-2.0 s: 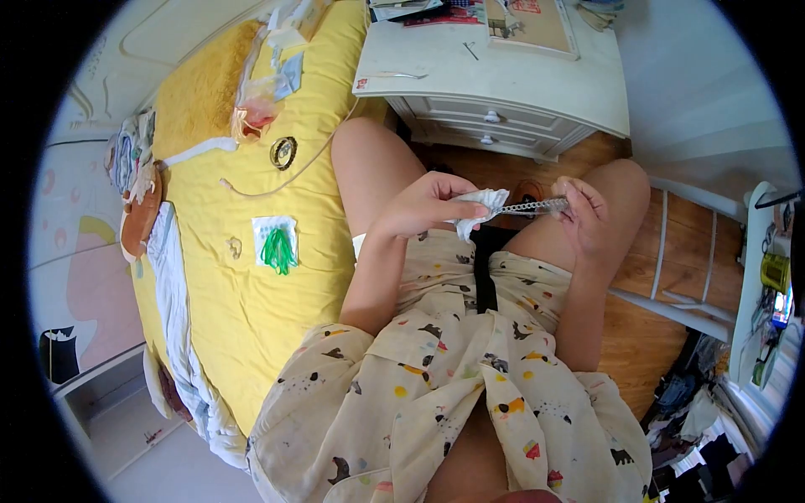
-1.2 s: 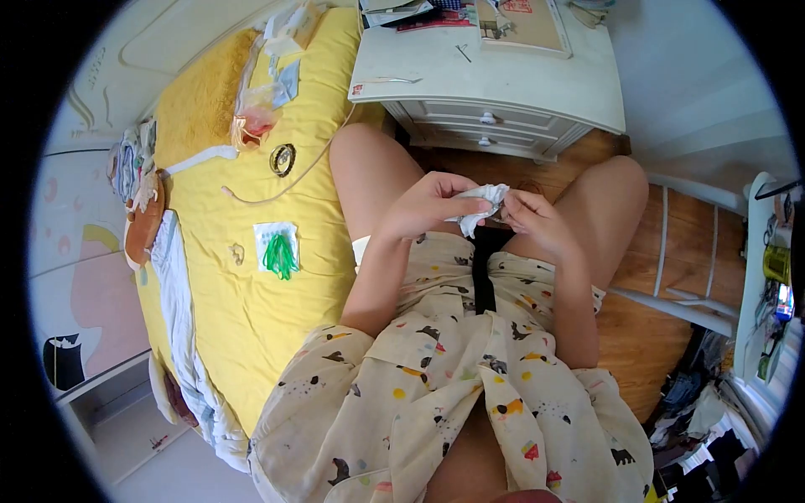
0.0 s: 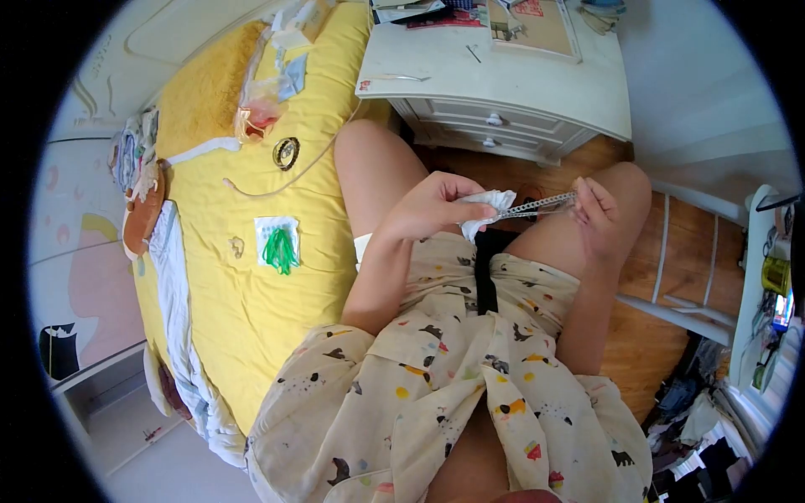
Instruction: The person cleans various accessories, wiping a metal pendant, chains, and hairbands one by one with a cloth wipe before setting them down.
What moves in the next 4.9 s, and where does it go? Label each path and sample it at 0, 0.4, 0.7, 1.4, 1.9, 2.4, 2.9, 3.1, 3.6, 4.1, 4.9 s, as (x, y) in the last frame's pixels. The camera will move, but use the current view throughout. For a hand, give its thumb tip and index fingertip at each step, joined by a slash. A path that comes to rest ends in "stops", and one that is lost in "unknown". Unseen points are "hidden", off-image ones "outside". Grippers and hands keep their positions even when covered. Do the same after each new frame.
white cloth wipe: (485, 210) (493, 212) (488, 218) (492, 213) (503, 200) (524, 223) (531, 217) (530, 215) (529, 228) (500, 211) (501, 214)
silver chain necklace: (536, 205) (517, 220) (503, 216) (513, 219) (517, 204) (541, 202) (551, 201) (553, 198) (579, 212) (539, 202) (534, 208)
left hand: (490, 214)/(493, 215) (498, 211)/(504, 216) (500, 195)/(510, 211) (490, 180)/(514, 204) (494, 189)/(513, 191) (528, 220)/(537, 220) (537, 219)/(539, 222) (536, 219)/(540, 224) (534, 231)/(537, 237) (506, 209)/(512, 214) (506, 209)/(512, 216)
right hand: (585, 185)/(576, 196) (530, 195)/(520, 208) (519, 202)/(505, 208) (524, 201)/(520, 209) (536, 193)/(532, 200) (540, 190)/(537, 202) (558, 189)/(556, 201) (565, 187)/(563, 199) (618, 183)/(613, 191) (573, 183)/(569, 177) (547, 186)/(543, 182)

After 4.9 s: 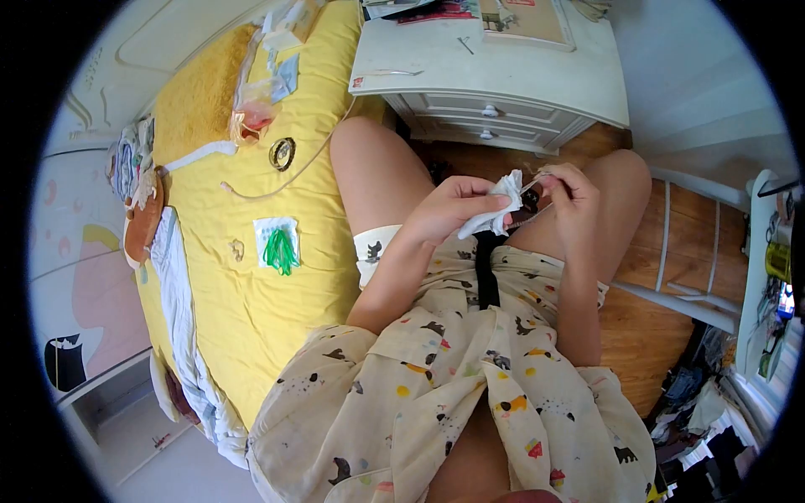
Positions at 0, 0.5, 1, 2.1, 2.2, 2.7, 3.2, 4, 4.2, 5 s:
white cloth wipe: (498, 205) (489, 206) (480, 201) (489, 201) (486, 200) (496, 203) (499, 206) (499, 205) (506, 205) (496, 191)
silver chain necklace: (532, 199) (528, 193) (511, 177) (525, 180) (521, 181) (526, 189) (533, 187) (526, 180) (530, 178) (536, 180)
left hand: (504, 200)/(510, 208) (492, 204)/(499, 209) (487, 192)/(494, 200) (494, 194)/(502, 200) (493, 192)/(500, 198) (503, 195)/(509, 202) (505, 198)/(512, 204) (505, 192)/(512, 199) (513, 195)/(519, 201) (494, 173)/(508, 180)
right hand: (545, 175)/(541, 171) (545, 171)/(540, 164) (507, 201)/(505, 171) (526, 185)/(528, 163) (516, 195)/(517, 169) (530, 180)/(525, 171) (535, 180)/(532, 167) (532, 175)/(529, 169) (541, 172)/(535, 167) (549, 167)/(542, 168)

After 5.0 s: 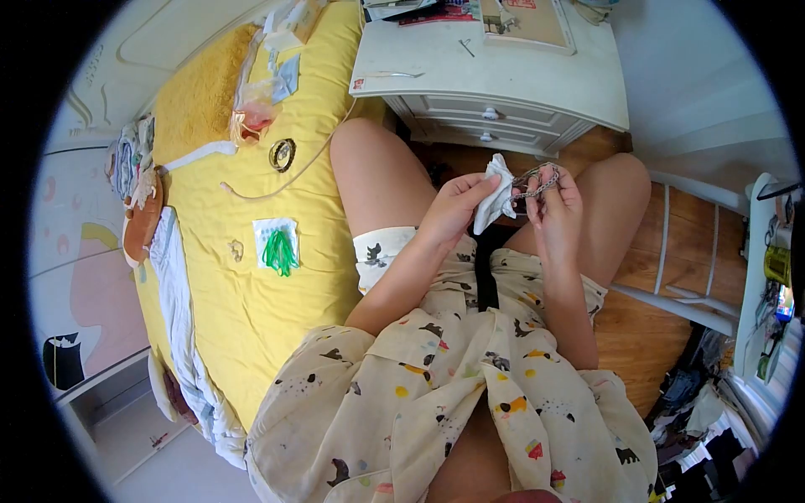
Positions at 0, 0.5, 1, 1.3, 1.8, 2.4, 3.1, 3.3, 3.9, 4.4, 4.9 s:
white cloth wipe: (496, 194) (502, 202) (477, 182) (460, 146) (445, 76) outside outside outside (616, 90) (554, 170) (517, 201)
silver chain necklace: (536, 184) (536, 184) (513, 188) (491, 186) (468, 138) (613, 145) (671, 131) (673, 123) (499, 116) (515, 206) (505, 216)
left hand: (494, 176)/(508, 183) (508, 192)/(515, 196) (472, 170)/(490, 167) (451, 141)/(473, 127) (408, 63)/(445, 33) unknown
right hand: (549, 171)/(542, 171) (551, 168)/(543, 169) (539, 180)/(529, 169) (525, 179)/(515, 183) (515, 176)/(508, 189) (502, 176)/(483, 184) (519, 168)/(490, 164) (520, 166)/(492, 160) (498, 174)/(470, 180) (501, 179)/(482, 178) (502, 183)/(487, 180)

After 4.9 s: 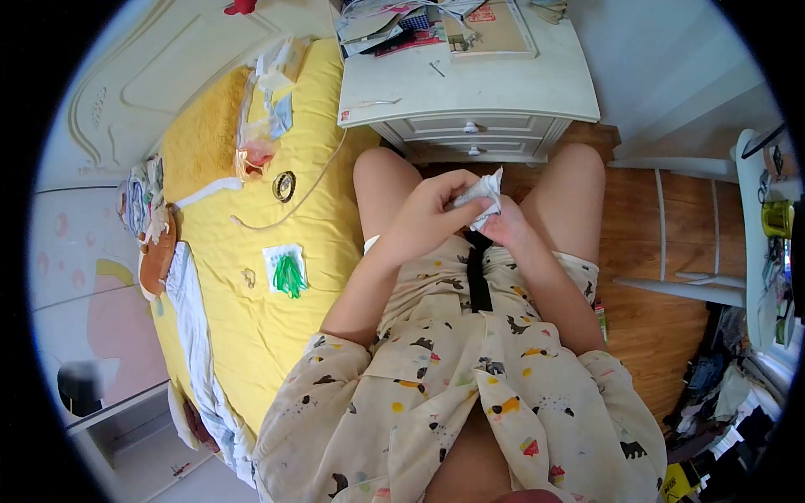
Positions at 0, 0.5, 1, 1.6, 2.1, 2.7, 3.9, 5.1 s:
white cloth wipe: (482, 197) (472, 194) (479, 177) (481, 198) (483, 193) (471, 176) (458, 179) (452, 180)
left hand: (484, 207)/(488, 198) (470, 207)/(478, 192) (481, 191)/(484, 175) (481, 209)/(474, 197) (483, 203)/(474, 193) (474, 188)/(468, 179) (461, 187)/(463, 182) (456, 187)/(459, 181)
right hand: (484, 189)/(469, 189) (477, 189)/(460, 193) (470, 194)/(449, 205) (474, 196)/(458, 195) (475, 195)/(459, 192) (477, 194)/(468, 201) (784, 267)/(781, 267) (790, 263)/(793, 264)

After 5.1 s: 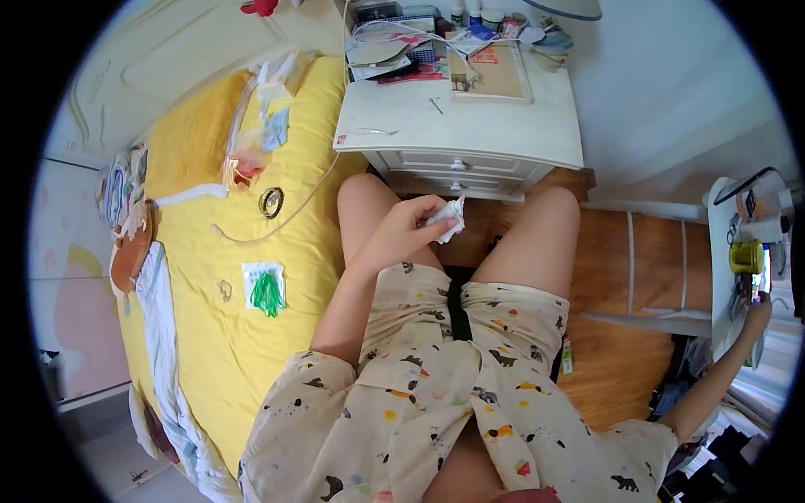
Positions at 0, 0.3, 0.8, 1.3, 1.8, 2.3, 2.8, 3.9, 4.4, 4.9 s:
white cloth wipe: (448, 219) (428, 230) (428, 228) (410, 206) (406, 191) (416, 194) (463, 211) (458, 211) (445, 207) (454, 213)
pale beaded bracelet: hidden hidden hidden hidden hidden (456, 95) (486, 201) (493, 223) (486, 219) (483, 221)
left hand: (452, 226)/(454, 220) (433, 234)/(435, 233) (429, 232)/(433, 230) (411, 208)/(416, 209) (407, 192)/(414, 192) (418, 189)/(427, 193) (458, 189)/(476, 196) (470, 222)/(465, 207) (459, 215)/(452, 200) (465, 223)/(460, 208)
right hand: (756, 294)/(760, 295) (748, 302)/(754, 310) (559, 197)/(564, 183) (438, 79)/(441, 82) (436, 75)/(438, 75) (470, 101)/(464, 101) (504, 215)/(498, 210) (517, 230)/(507, 231) (514, 232)/(511, 228) (518, 225)/(505, 220)

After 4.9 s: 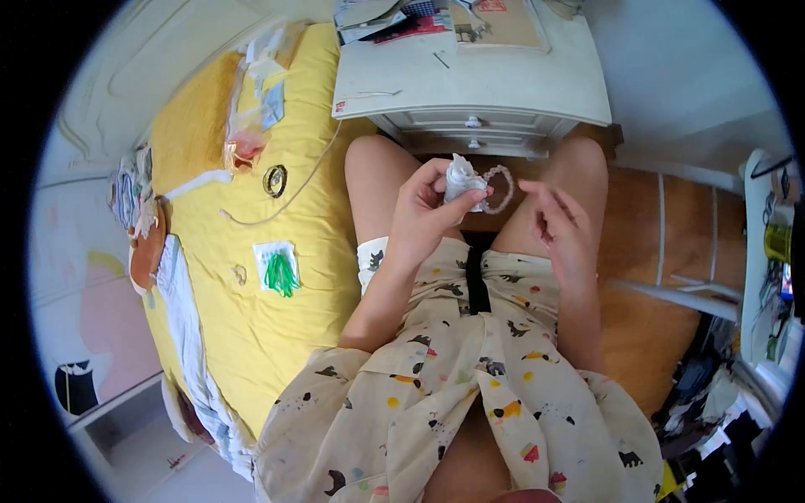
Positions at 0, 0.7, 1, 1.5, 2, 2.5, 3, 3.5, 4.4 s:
white cloth wipe: (464, 182) (481, 192) (458, 197) (437, 193) (390, 169) (342, 160) (320, 176) (418, 181) (524, 145)
pale beaded bracelet: (498, 190) (526, 216) (510, 209) (483, 206) hidden hidden hidden hidden hidden
left hand: (477, 194)/(471, 176) (492, 204)/(489, 187) (472, 205)/(470, 189) (451, 200)/(450, 187) (396, 161)/(397, 152) (347, 149)/(350, 141) (323, 164)/(324, 156) (432, 194)/(417, 186) (518, 150)/(521, 139)
right hand: (541, 194)/(526, 188) (552, 225)/(546, 225) (555, 208)/(550, 212) (517, 200)/(510, 205) (704, 225)/(705, 221) (791, 298)/(792, 297) (780, 297)/(784, 296) (667, 234)/(670, 222) (540, 151)/(525, 153)

